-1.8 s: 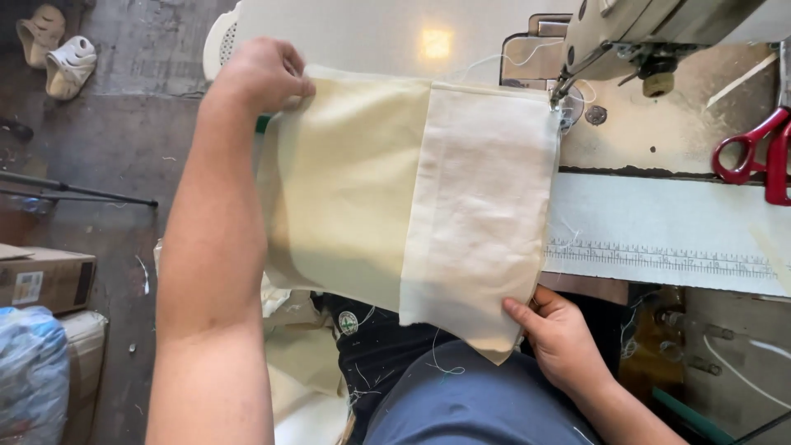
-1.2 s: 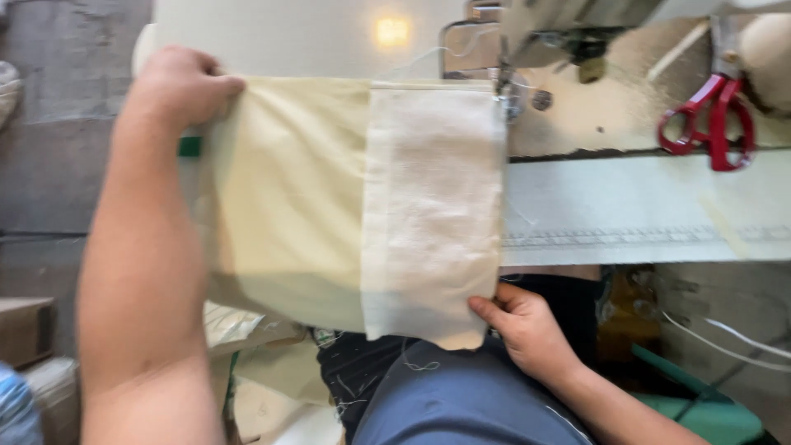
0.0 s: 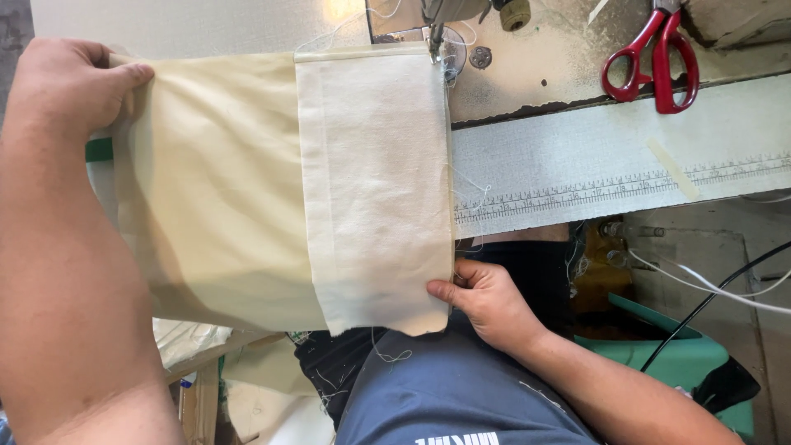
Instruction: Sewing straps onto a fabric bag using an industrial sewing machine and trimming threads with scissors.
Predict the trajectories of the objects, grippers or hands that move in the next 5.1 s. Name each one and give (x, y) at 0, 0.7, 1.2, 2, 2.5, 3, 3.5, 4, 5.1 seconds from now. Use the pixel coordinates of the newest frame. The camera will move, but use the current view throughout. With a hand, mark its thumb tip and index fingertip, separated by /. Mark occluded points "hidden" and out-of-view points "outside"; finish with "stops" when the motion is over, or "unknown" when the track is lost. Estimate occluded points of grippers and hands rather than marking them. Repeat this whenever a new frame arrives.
cream fabric bag with green straps: (287, 192) (281, 183) (289, 173) (292, 179) (289, 184) (283, 166) (281, 161) (284, 135) (286, 123)
left hand: (147, 70)/(132, 94) (431, 129)/(423, 80) (437, 101)/(416, 46) (66, 282)/(83, 250) (129, 213)/(104, 194) (422, 215)/(411, 160) (447, 224)/(436, 145) (445, 196)/(435, 114) (435, 216)/(424, 223)
right hand: (430, 287)/(418, 270) (440, 288)/(430, 288) (451, 273)/(435, 266) (463, 276)/(444, 268) (457, 282)/(442, 275) (447, 281)/(433, 283) (462, 280)/(464, 284) (450, 209)/(450, 178) (477, 246)/(472, 242)

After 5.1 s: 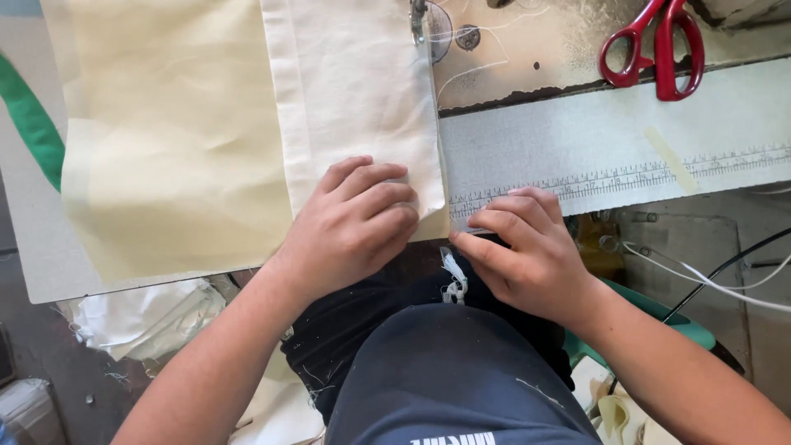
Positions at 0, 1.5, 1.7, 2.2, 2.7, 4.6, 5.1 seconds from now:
cream fabric bag with green straps: (247, 111) (251, 115) (253, 115) (245, 103) (237, 69) outside outside
left hand: (416, 213)/(404, 219) (421, 202)/(419, 171) (413, 194)/(420, 170) (426, 208)/(419, 165) (430, 193)/(417, 127) (411, 32)/outside (407, 34)/outside
right hand: (462, 243)/(457, 239) (439, 255)/(454, 239) (438, 256)/(453, 238) (442, 256)/(453, 236) (440, 232)/(445, 208) unknown

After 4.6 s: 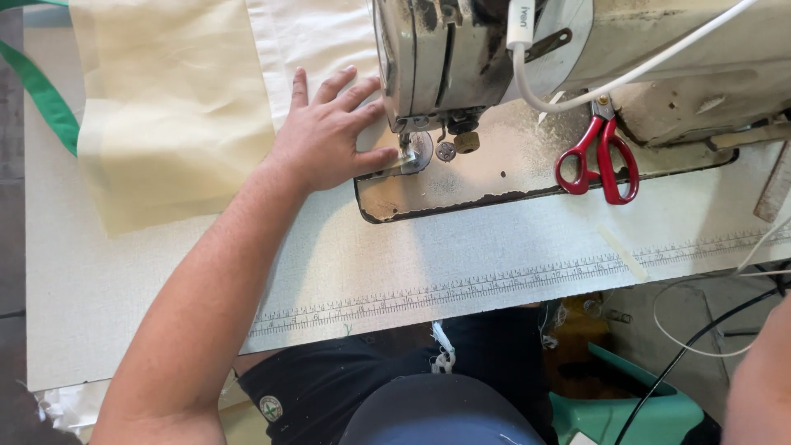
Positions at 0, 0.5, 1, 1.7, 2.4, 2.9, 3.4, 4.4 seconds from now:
cream fabric bag with green straps: (235, 87) (223, 93) (234, 95) (317, 308) (305, 304) (301, 301) (292, 284) (279, 203)
left hand: (400, 152)/(391, 107) (398, 154)/(385, 108) (137, 125)/(112, 84) (215, 293)/(172, 245) (391, 219)/(365, 152) (433, 234)/(417, 163) (430, 257)/(412, 169) (412, 152)/(403, 79)

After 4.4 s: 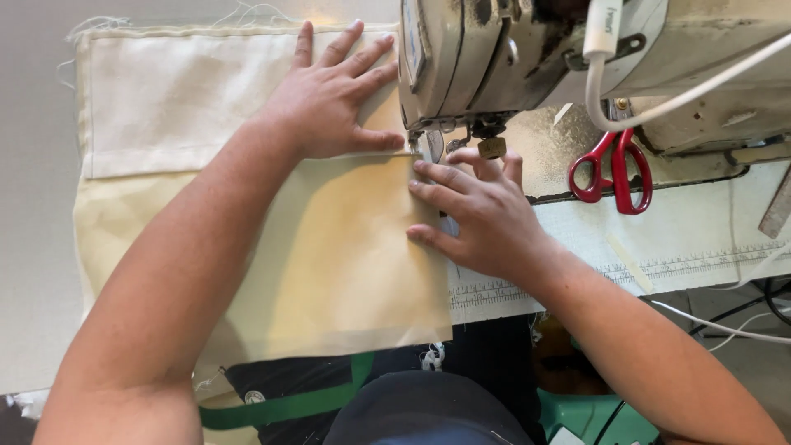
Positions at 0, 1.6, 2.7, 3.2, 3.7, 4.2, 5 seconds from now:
cream fabric bag with green straps: (260, 192) (205, 248) (194, 260) (199, 269) (211, 287) (213, 299) (201, 321)
red-handled scissors: (615, 148) (615, 148) (545, 414) (490, 378) (481, 382) (466, 368) (454, 356)
left hand: (408, 143)/(400, 61) (352, 188)/(291, 112) (363, 252)/(303, 166) (363, 252)/(301, 167) (382, 293)/(317, 200) (392, 318)/(324, 222) (349, 257)/(299, 171)
right hand: (411, 235)/(414, 191) (654, 173)/(645, 173) outside (491, 431)/(528, 430) (479, 443)/(516, 434) (459, 429)/(501, 424) (454, 418)/(493, 415)

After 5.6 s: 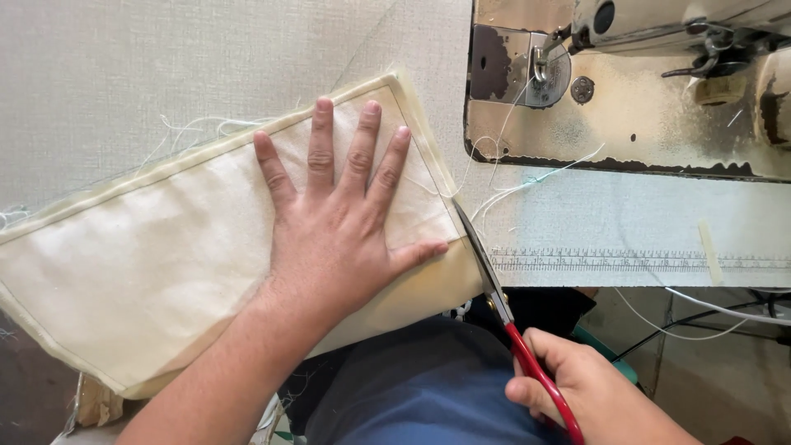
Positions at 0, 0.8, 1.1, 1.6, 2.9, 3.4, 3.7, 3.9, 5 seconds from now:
cream fabric bag with green straps: (260, 278) (250, 302) (245, 294) (246, 301) (205, 136) (113, 312) hidden hidden (222, 225)
red-handled scissors: (512, 328) (492, 293) (486, 287) (483, 248) outside stops
left hand: (451, 251)/(407, 125) (467, 305)/(422, 176) (465, 305)/(420, 176) (467, 306)/(425, 180) (430, 303)/(448, 198) outside/(129, 441) unknown
right hand: (501, 384)/(531, 386) (483, 356)/(506, 351) (476, 349)/(501, 346) (478, 309)/(499, 317) (555, 108)/(575, 62) (582, 47)/(579, 42) (680, 55)/(700, 78) (678, 89)/(678, 72) (443, 273)/(451, 183)

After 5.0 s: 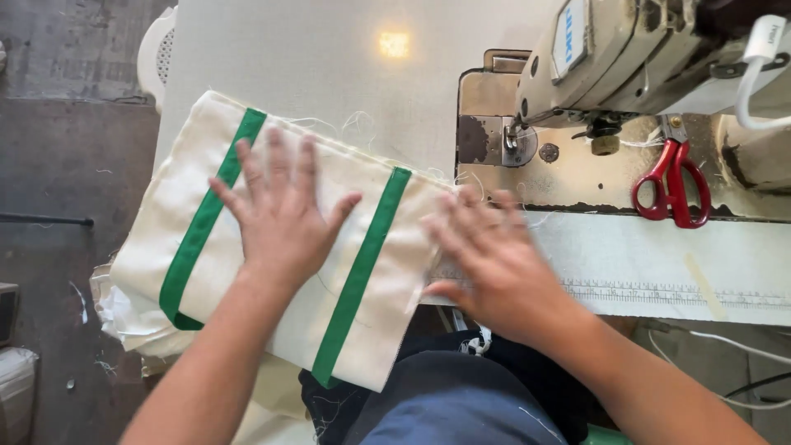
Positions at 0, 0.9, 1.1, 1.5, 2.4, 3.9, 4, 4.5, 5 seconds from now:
cream fabric bag with green straps: (284, 241) (292, 231) (296, 253) (317, 293) (327, 309) (317, 168) (331, 187) (334, 223) (352, 221)
red-handled scissors: (674, 161) (661, 198) (629, 334) (505, 347) (490, 334) (721, 171) stops
left hand: (363, 203)/(321, 138) (429, 199)/(404, 125) (436, 223)/(410, 139) (460, 284)/(421, 198) (466, 320)/(422, 230) (418, 107)/(396, 42) (415, 125)/(386, 59) (389, 138)/(351, 81) (469, 175)/(485, 151)
right hand: (434, 282)/(436, 214) (669, 229)/(666, 249) (640, 377)/(629, 381) (508, 403)/(533, 407) (480, 401)/(533, 392) (590, 182)/(606, 156) (509, 205)/(513, 177) (522, 252)/(531, 224) (508, 241)/(511, 217)

